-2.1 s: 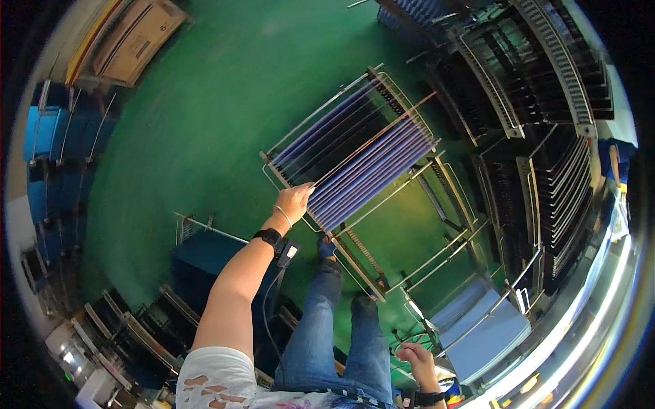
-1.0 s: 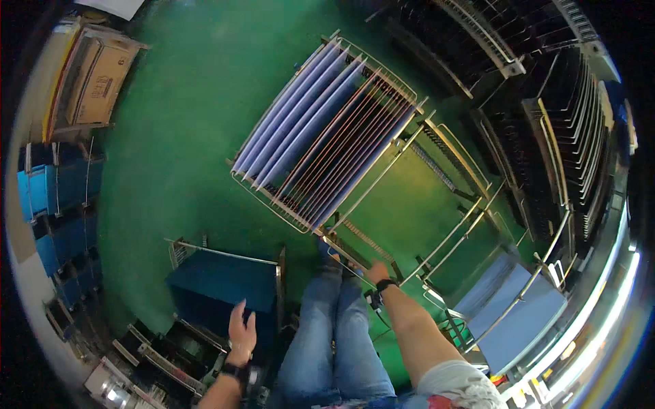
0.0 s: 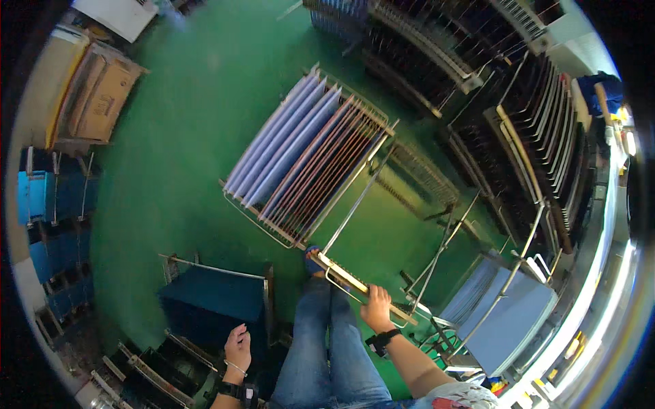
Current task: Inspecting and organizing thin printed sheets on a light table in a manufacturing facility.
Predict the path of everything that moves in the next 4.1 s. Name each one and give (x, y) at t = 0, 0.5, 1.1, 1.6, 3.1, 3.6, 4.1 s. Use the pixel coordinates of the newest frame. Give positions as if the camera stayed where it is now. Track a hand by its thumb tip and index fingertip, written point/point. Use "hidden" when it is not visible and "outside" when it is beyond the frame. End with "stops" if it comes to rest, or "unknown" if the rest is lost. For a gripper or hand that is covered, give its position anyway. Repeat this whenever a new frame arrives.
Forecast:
empty slotted metal rack: (397, 237) (420, 274) (454, 368) hidden hidden hidden hidden
left hand: (248, 335)/(244, 327) (201, 363)/(190, 351) (165, 353)/(165, 346) (72, 220)/(77, 214) (110, 73)/(110, 75) outside outside
right hand: (369, 302)/(371, 286) (456, 272)/(454, 260) (515, 371)/(514, 348) (69, 343)/(56, 317) outside outside outside

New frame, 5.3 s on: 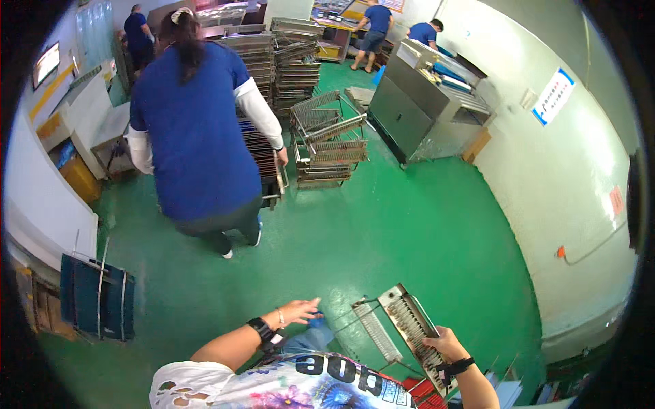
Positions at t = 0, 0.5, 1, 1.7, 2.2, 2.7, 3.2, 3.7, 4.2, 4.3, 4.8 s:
empty slotted metal rack: (399, 337) (446, 159) (375, 75) (339, 57) (350, 72) (461, 125) hidden hidden hidden hidden hidden
left hand: (316, 302)/(316, 306) (399, 203)/(393, 214) (343, 130)/(344, 134) (328, 173)/(313, 179) (362, 305)/(362, 310) (531, 187)/(509, 172) (506, 394)/(477, 385) unknown
right hand: (426, 338)/(430, 330) (470, 182)/(467, 174) (400, 89)/(396, 84) (338, 133)/(334, 130) (337, 133)/(326, 123) (363, 241)/(353, 246) (258, 301)/(247, 308) outside (72, 374)/(70, 373) unknown

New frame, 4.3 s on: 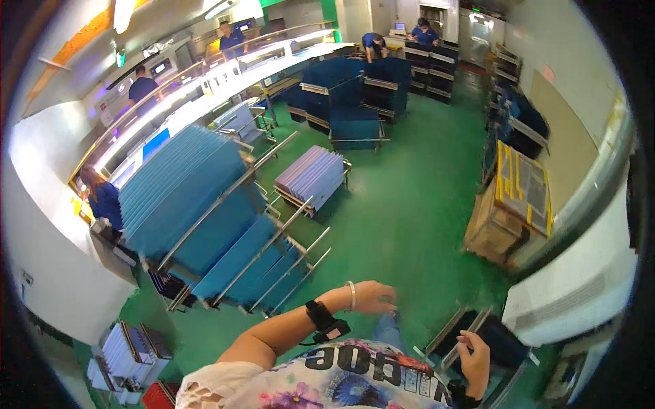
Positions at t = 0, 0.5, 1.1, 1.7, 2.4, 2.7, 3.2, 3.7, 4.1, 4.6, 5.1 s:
metal rack half filled with light blue sheets: (241, 121) (241, 121) (241, 121) (241, 121) (241, 121) (241, 121) (241, 121) (241, 121) (241, 121) (238, 128) (242, 134)
left hand: (387, 308)/(387, 301) (338, 309)/(335, 312) (335, 181)/(334, 186) (377, 214)/(380, 215) (355, 164)/(358, 165) (321, 143)/(322, 148) (338, 156)/(341, 159) (267, 121)/(268, 125) (264, 123)/(266, 127) (254, 138)/(262, 139) (255, 141)/(260, 141)
right hand: (460, 344)/(463, 332) (432, 169)/(426, 162) (427, 112)/(424, 110) (377, 84)/(372, 83) (303, 85)/(299, 86) (280, 72)/(276, 72) (260, 63)/(256, 63) (250, 66)/(247, 67) (242, 71)/(239, 73) (231, 112)/(232, 117) (235, 121)/(237, 126)

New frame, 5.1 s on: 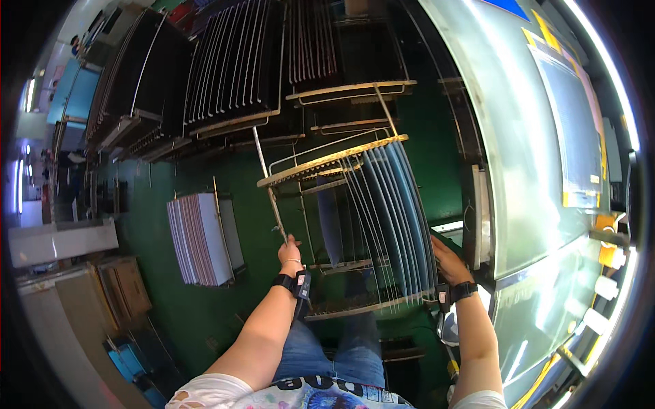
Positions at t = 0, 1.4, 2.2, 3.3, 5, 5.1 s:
metal rack half filled with light blue sheets: (350, 225) (249, 243) (263, 220) (263, 220) (267, 225) (270, 226)
metal rack with several blue sheets: (348, 225) (348, 225) (348, 225) (354, 219) (374, 213) (374, 213)
left hand: (289, 232)/(298, 243) (210, 238)/(211, 244) (237, 223)/(228, 221) (318, 234)/(318, 235) (232, 266)/(248, 269) (234, 266)/(250, 268)
right hand: (431, 245)/(427, 238) (296, 261)/(303, 255) (313, 261)/(319, 258) (407, 263)/(409, 259) (302, 236)/(303, 238) (305, 236)/(306, 239)

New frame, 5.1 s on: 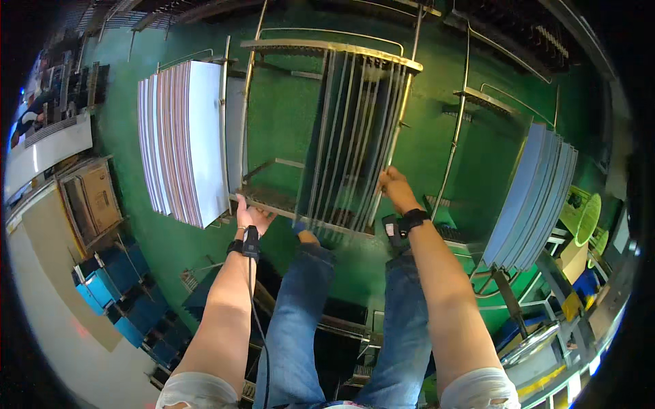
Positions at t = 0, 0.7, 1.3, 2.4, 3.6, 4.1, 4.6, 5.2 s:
metal rack full of lavender sheets: (189, 143) (189, 143) (202, 137) (224, 177) stops
metal rack half filled with light blue sheets: (323, 140) (371, 145) (371, 145) (375, 157) stops
left hand: (238, 195)/(263, 197) (255, 185)/(251, 188) (243, 136)/(250, 139) (312, 288)/(305, 285) (550, 348)/(590, 318) unknown
right hand: (378, 173)/(376, 177) (438, 193)/(435, 189) (436, 198)/(435, 195) (457, 365)/(455, 357) outside outside unknown

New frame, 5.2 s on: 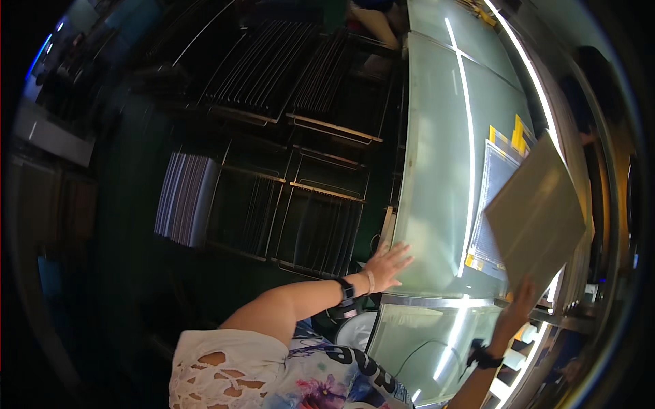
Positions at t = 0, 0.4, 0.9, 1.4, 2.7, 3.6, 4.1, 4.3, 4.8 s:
copper-edged pale backing panel: (535, 217) (444, 231) (450, 234) (443, 228) (442, 231) (416, 251) (414, 250) (409, 249) (396, 231)
transparent striped film: (535, 217) (444, 231) (450, 234) (443, 228) (442, 231) (416, 251) (414, 250) (415, 250) (488, 258)
plain light blue sheet: hidden hidden (308, 224) (284, 232) (405, 368) (422, 379) stops
left hand: (394, 284)/(409, 257) (287, 255)/(278, 256) (298, 234)/(295, 237) (240, 244)/(233, 253) (389, 250)/(371, 255) (369, 270)/(369, 277) (367, 261)/(368, 278) (367, 257)/(367, 275) (356, 237)/(354, 238)
right hand: (522, 296)/(529, 273) (459, 300)/(459, 275) (458, 297)/(462, 279) (437, 303)/(444, 279) (374, 398)/(398, 402) (356, 310)/(375, 303) (358, 310)/(367, 306) (372, 308)/(377, 307) (475, 346)/(478, 338)

